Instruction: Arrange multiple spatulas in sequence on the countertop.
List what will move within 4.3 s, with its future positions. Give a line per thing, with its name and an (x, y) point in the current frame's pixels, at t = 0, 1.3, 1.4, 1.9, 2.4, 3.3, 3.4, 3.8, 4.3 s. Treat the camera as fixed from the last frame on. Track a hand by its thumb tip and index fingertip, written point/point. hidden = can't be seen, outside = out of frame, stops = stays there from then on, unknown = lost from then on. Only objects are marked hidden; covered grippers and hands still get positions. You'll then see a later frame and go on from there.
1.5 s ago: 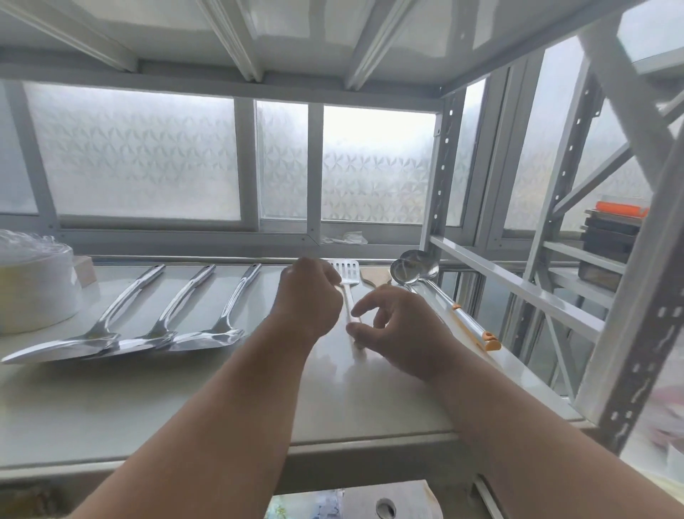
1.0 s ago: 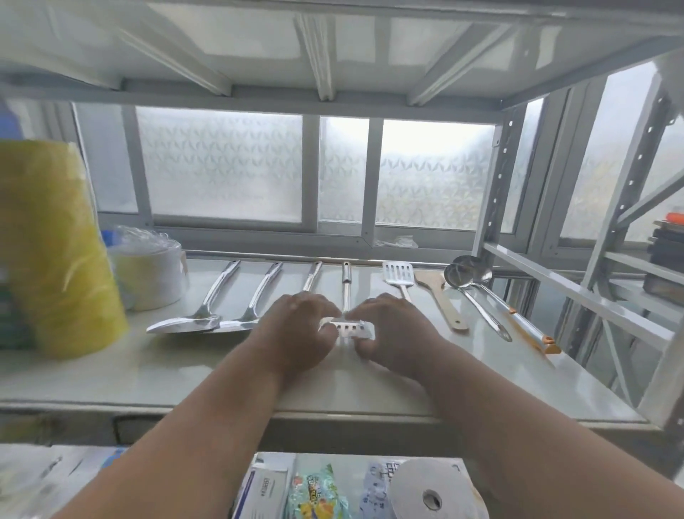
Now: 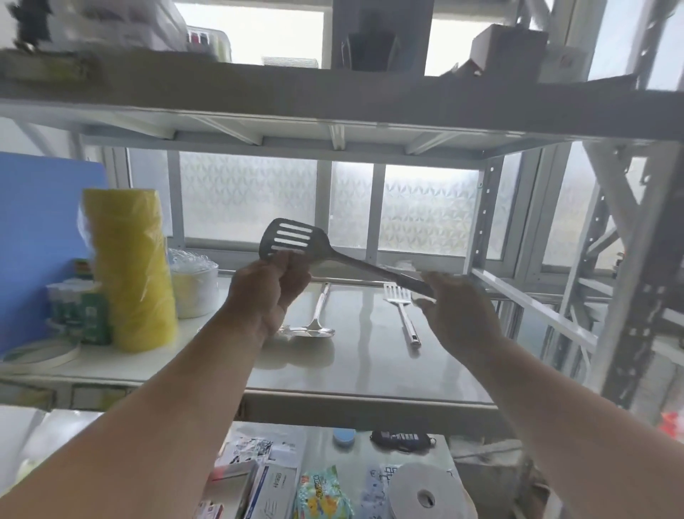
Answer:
slotted steel spatula: (340, 257) (362, 325) (362, 323) (367, 307) (371, 308) stops
solid steel spatula: (318, 311) (318, 311) (318, 311) (318, 311) (318, 311) (318, 311) (318, 311) (318, 311) (326, 295)
left hand: (286, 256)/(294, 256) (362, 345)/(372, 341) (363, 344)/(372, 337) (371, 326)/(378, 315) (371, 328)/(380, 317) (372, 331)/(377, 316) (366, 338)/(371, 316) (313, 325)/(327, 315) (296, 313)/(315, 308)
right hand: (418, 302)/(423, 280) (361, 369)/(358, 340) (363, 363)/(359, 345) (386, 336)/(376, 345) (380, 340)/(375, 345) (377, 339)/(381, 342) (376, 341)/(381, 341) (374, 335)/(382, 340) (386, 330)/(390, 344)

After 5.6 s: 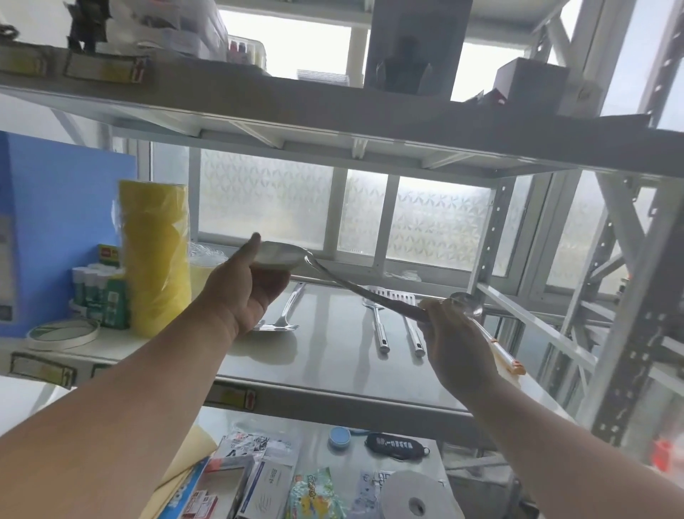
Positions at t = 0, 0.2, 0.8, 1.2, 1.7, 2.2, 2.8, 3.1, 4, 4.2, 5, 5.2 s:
solid steel spatula: (337, 278) (337, 261) (343, 326) (345, 334) (342, 330) (349, 313) (349, 309) (349, 309) (346, 315) stops
solid steel spatula: (301, 306) (301, 306) (301, 306) (301, 306) (301, 306) (301, 306) (301, 306) (301, 306) (301, 306) (301, 306) (304, 278) (327, 288)
left hand: (262, 234)/(277, 250) (286, 216)/(312, 225) (346, 344)/(339, 360) (354, 342)/(344, 354) (343, 337)/(340, 336) (349, 325)/(344, 337) (351, 314)/(348, 326) (350, 311)/(347, 320) (330, 314)/(334, 316) (310, 325)/(309, 316) (260, 252)/(265, 256) (264, 258)/(268, 259)
right hand: (426, 327)/(426, 313) (398, 330)/(398, 331) (341, 350)/(322, 379) (338, 362)/(341, 377) (337, 386)/(338, 390) (353, 358)/(346, 362) (354, 346)/(346, 352) (349, 349)/(346, 351) (360, 350)/(362, 324) (357, 351)/(361, 331) (366, 361)/(366, 318) (398, 337)/(408, 286)

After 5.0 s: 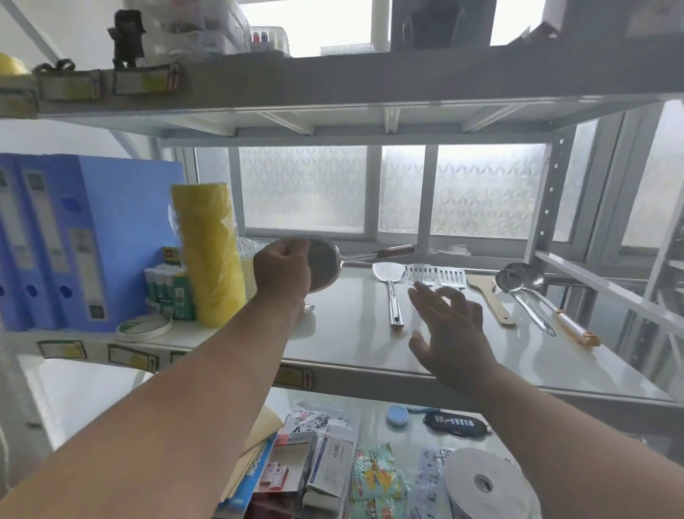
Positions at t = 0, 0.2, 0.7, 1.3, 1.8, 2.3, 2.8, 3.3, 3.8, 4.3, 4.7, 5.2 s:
solid steel spatula: (347, 260) (371, 268) (391, 277) (393, 266) (364, 307) (354, 316) (351, 307) (352, 297) (352, 291) stops
left hand: (302, 239)/(307, 242) (306, 244)/(310, 245) (321, 243)/(337, 256) (370, 283)/(369, 279) (366, 314)/(359, 311) (360, 324)/(348, 313) (350, 319)/(344, 335) (352, 308)/(347, 322) (355, 301)/(350, 315) (353, 297)/(348, 311) (353, 296)/(350, 310) (355, 295)/(354, 301)
right hand: (417, 338)/(414, 296) (450, 312)/(456, 259) (496, 300)/(497, 294) (413, 302)/(403, 317) (358, 325)/(358, 344) (345, 339)/(343, 333) (355, 361)/(350, 368) (351, 334)/(349, 339) (351, 324)/(345, 330) (349, 321)/(344, 329) (353, 322)/(346, 328) (351, 321)/(351, 330)

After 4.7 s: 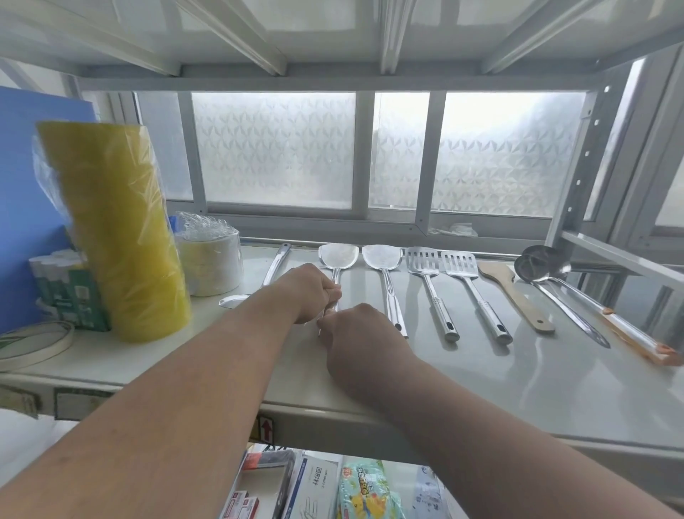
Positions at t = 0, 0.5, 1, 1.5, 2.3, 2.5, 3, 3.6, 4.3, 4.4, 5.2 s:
solid steel spatula: (336, 286) (335, 283) (336, 281) (295, 293) stops
solid steel spatula: (268, 277) (268, 277) (268, 277) (268, 283) (278, 239) (307, 257) (337, 208) (322, 266) (257, 312) (259, 312) (269, 298)
left hand: (337, 291)/(332, 311) (339, 290)/(339, 298) (336, 277)/(341, 275) (273, 319)/(267, 310) (192, 258)/(200, 256) (203, 258)/(216, 248) (189, 198)/(265, 237) (338, 339)/(308, 306) (255, 354)/(245, 344) (264, 360)/(251, 350) (258, 325)/(251, 348)
right hand: (336, 334)/(327, 342) (333, 333)/(333, 346) (326, 326)/(338, 341) (329, 332)/(329, 333) (339, 296)/(342, 230) (377, 272)/(376, 218) (422, 285)/(414, 281) (319, 268)/(300, 294) (217, 359)/(229, 359) (210, 383)/(229, 370) (263, 353)/(259, 370)

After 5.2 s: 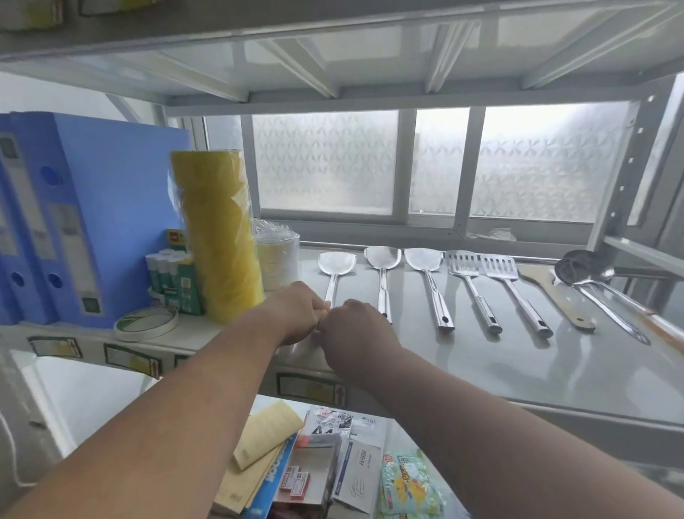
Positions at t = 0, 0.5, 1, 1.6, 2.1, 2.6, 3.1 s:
left hand: (322, 314)/(319, 332) (332, 306)/(330, 309) (332, 299)/(334, 297) (325, 294)/(332, 295) stops
right hand: (333, 335)/(332, 347) (336, 320)/(328, 321) (336, 314)/(328, 312) (334, 313)/(328, 308) stops

